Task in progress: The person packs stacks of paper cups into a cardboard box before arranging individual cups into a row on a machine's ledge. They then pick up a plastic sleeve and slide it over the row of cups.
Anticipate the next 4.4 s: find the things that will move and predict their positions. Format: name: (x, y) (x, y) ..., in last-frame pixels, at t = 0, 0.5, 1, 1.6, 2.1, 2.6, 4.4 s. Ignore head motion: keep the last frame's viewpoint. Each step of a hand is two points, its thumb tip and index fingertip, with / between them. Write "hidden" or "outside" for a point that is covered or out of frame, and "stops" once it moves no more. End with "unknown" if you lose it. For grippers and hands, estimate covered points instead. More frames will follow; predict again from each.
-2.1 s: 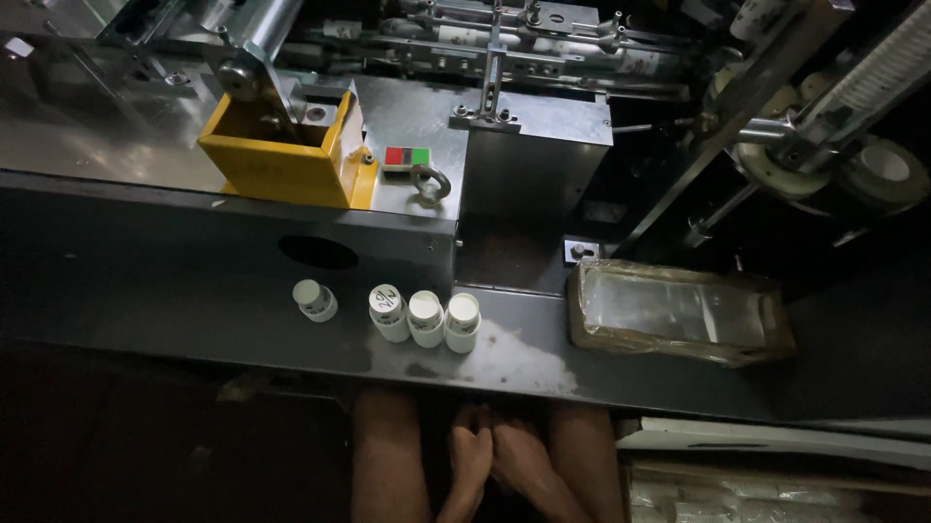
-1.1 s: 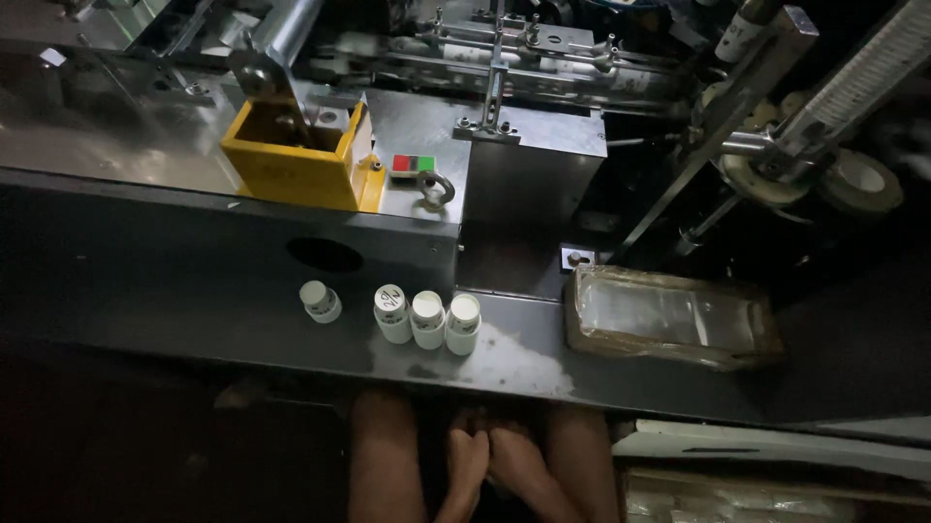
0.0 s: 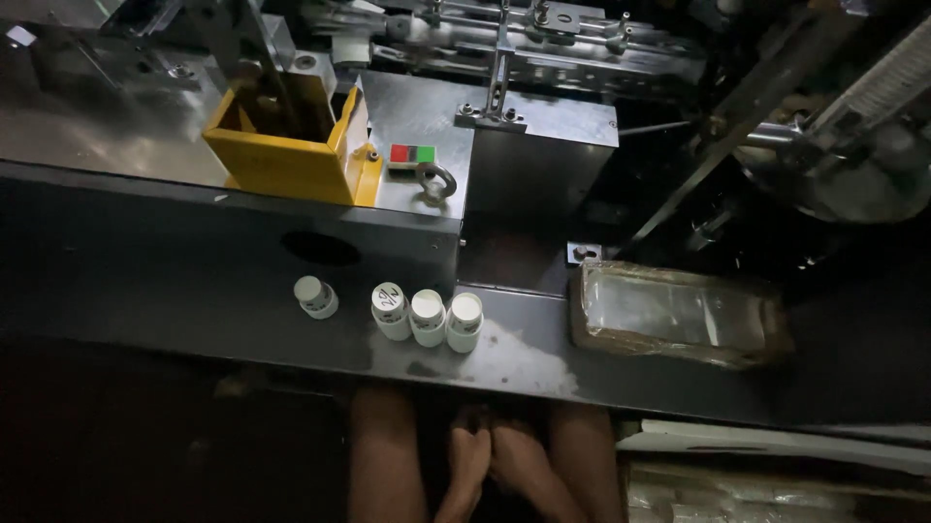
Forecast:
plastic-wrapped stack of paper cups: hidden hidden hidden hidden (498, 474) outside (728, 510)
left hand: (482, 419)/(484, 413) (474, 426)/(474, 404) (478, 415)/(482, 410) (479, 424)/(477, 417) (478, 416)/(482, 421) (499, 446)/(490, 462) (442, 504)/(434, 506)
right hand: (478, 452)/(492, 448) (480, 453)/(490, 453) (479, 450)/(488, 449) (474, 443)/(485, 438) (484, 453)/(495, 451) (714, 516)/(716, 504) outside/(737, 484)

